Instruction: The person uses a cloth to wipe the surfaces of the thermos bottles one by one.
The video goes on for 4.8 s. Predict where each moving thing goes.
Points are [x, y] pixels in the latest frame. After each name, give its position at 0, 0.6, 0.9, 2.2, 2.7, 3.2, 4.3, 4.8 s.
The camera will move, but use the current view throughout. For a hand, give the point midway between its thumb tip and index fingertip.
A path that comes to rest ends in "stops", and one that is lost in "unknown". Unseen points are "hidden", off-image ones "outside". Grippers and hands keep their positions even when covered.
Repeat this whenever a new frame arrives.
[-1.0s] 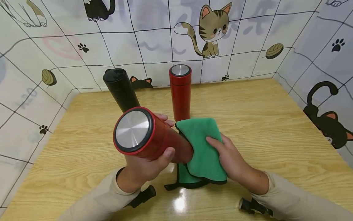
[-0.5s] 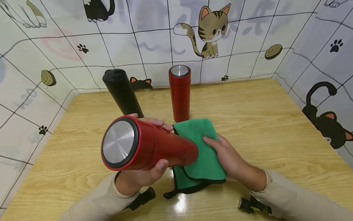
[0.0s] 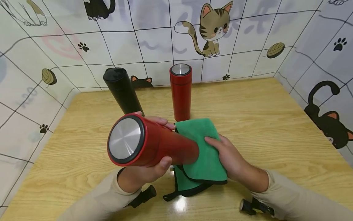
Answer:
red thermos bottle: [157, 144] [156, 142] [134, 129] [105, 104] stops
red thermos bottle: [181, 95] [181, 95] [181, 95] [181, 95] [181, 95] [181, 95] [178, 110] [195, 139]
green cloth with black trim: [202, 153] [200, 157] [197, 158] [197, 158] [197, 158] [197, 157] [228, 120] [222, 130]
left hand: [156, 133] [155, 131] [131, 118] [101, 88] [101, 88] [143, 94] [179, 98] [199, 128]
right hand: [202, 137] [201, 139] [202, 139] [203, 139] [203, 139] [204, 137] [240, 111] [219, 132]

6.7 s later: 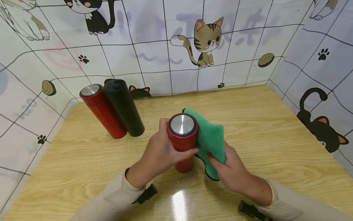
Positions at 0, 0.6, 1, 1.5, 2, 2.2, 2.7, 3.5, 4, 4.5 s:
green cloth with black trim: [210, 141] [208, 143] [210, 142] [212, 141] [210, 142] [212, 140] [212, 140] [212, 139] [204, 137] [205, 138]
left hand: [188, 136] [189, 131] [186, 131] [191, 133] [192, 133] [192, 133] [191, 132] [195, 138] [195, 141] [194, 142]
right hand: [206, 143] [205, 143] [206, 143] [208, 143] [206, 144] [209, 143] [207, 143] [212, 137] [214, 141] [214, 140]

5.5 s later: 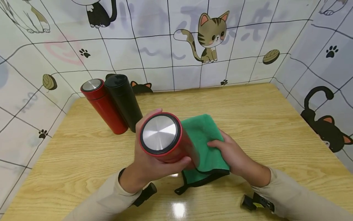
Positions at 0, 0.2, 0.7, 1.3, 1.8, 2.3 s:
red thermos bottle: [175, 146] [173, 146] [164, 138] [70, 122] [76, 112] hidden
green cloth with black trim: [204, 149] [205, 155] [201, 156] [202, 159] [205, 167] hidden
left hand: [174, 133] [170, 134] [157, 125] [59, 106] [65, 94] unknown
right hand: [207, 136] [205, 141] [207, 141] [208, 134] [216, 149] unknown

